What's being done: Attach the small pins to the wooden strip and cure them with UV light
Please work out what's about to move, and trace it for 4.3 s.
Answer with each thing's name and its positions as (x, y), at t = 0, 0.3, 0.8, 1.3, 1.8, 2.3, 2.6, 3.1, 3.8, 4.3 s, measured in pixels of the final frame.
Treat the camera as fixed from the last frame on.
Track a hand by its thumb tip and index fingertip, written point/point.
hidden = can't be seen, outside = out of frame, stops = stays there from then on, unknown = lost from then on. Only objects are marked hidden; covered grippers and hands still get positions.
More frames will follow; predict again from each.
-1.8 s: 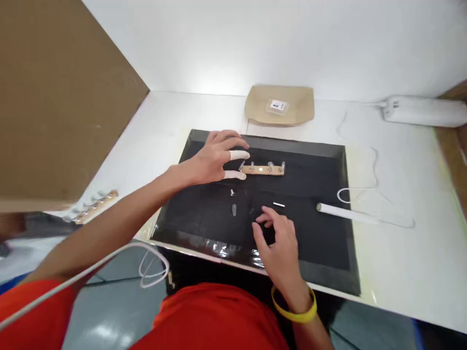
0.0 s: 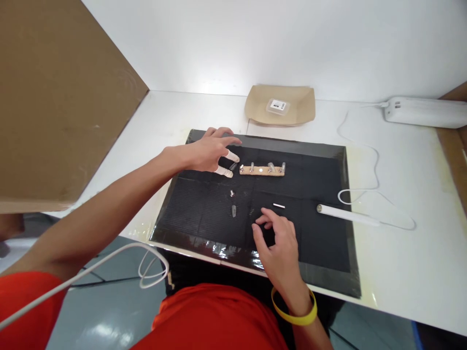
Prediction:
small translucent gray nail tip: (233, 166) (240, 163) (229, 160) (230, 158) (231, 161) (234, 162) (240, 166) stops
left hand: (226, 170)/(233, 165) (229, 169)/(233, 165) (219, 154)/(224, 157) (227, 163)/(226, 157) (232, 166)/(228, 160) (230, 172)/(233, 162) (234, 171)/(241, 166) (240, 177)/(248, 159) (230, 165)/(240, 167) (232, 165)/(237, 167)

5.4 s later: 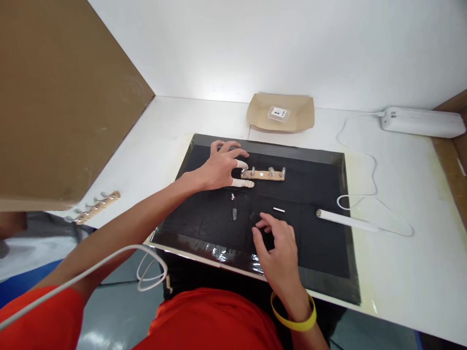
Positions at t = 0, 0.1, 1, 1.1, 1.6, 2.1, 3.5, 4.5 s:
left hand: (243, 178)/(245, 173) (245, 177)/(246, 173) (227, 165)/(238, 168) (226, 165)/(238, 169) (230, 169)/(238, 173) (245, 182)/(244, 163) (245, 171)/(242, 168) (248, 164)/(250, 167)

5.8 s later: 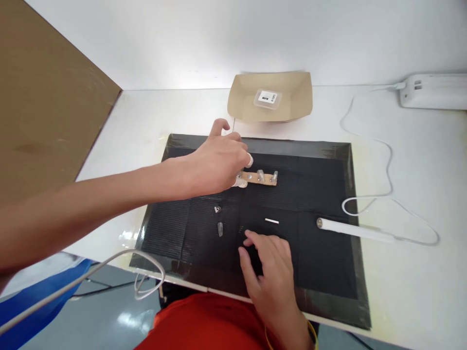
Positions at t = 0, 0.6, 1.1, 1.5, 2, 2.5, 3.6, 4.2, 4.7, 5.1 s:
small translucent gray nail tip: hidden (241, 168) (240, 172) (238, 175) (239, 176) (232, 171) (221, 168) (223, 158) (220, 170) (214, 176)
left hand: (229, 167)/(230, 175) (224, 166)/(236, 174) (216, 173)/(231, 181) (226, 176)/(232, 185) (236, 176)/(241, 181) (223, 173)/(231, 157) (205, 163)/(220, 169) (199, 157)/(223, 158) (196, 163)/(204, 171) (199, 170)/(209, 176)

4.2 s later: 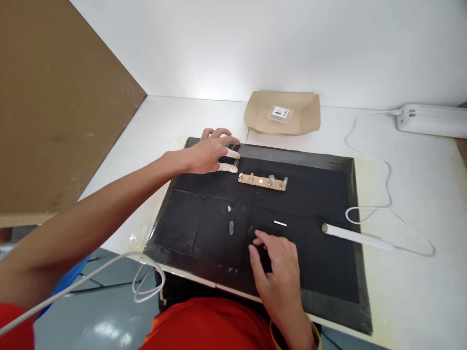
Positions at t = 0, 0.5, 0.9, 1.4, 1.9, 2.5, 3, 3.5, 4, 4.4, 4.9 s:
small translucent gray nail tip: (236, 162) (234, 172) (229, 178) (228, 173) (228, 173) (238, 176) stops
left hand: (215, 159)/(236, 162) (213, 164)/(219, 173) (215, 171)/(223, 177) (228, 179)/(230, 168) (228, 178)/(229, 174) (241, 181)/(240, 174) (240, 180)/(244, 171) (243, 183)/(245, 171) (243, 182)/(242, 170) (235, 174)/(238, 173) (239, 178)/(242, 172)

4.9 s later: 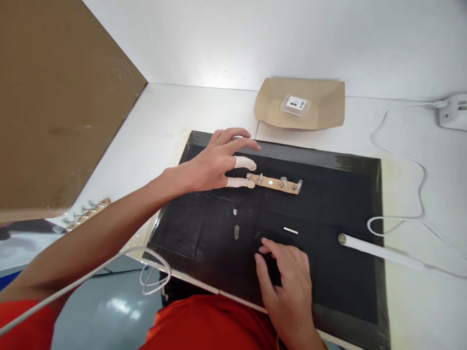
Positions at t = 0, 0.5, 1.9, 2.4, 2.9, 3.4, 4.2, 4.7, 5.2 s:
small translucent gray nail tip: (249, 176) (238, 182) (240, 177) (252, 173) stops
left hand: (247, 179)/(250, 172) (232, 182)/(238, 180) (238, 178)/(236, 177) (244, 177)/(248, 177) (246, 182)/(247, 179) (255, 197)/(253, 167) (244, 181)/(252, 173) (230, 168)/(246, 175) (233, 167)/(254, 171)

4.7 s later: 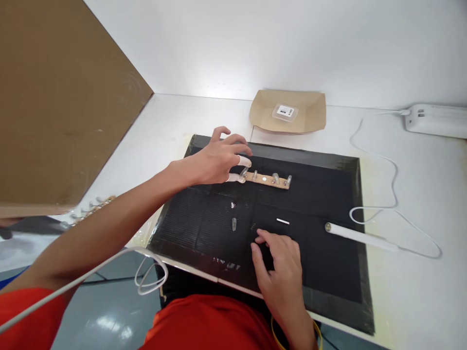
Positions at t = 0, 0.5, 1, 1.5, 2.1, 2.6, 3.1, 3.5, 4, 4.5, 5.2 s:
left hand: (228, 166)/(242, 173) (231, 165)/(250, 169) (235, 168)/(243, 172) (241, 166)/(238, 169) (243, 181)/(244, 174) (242, 174)/(242, 175) (239, 175)/(242, 174) (241, 175)/(243, 171) (240, 169)/(242, 175) (238, 165)/(233, 177) (235, 168)/(231, 178)

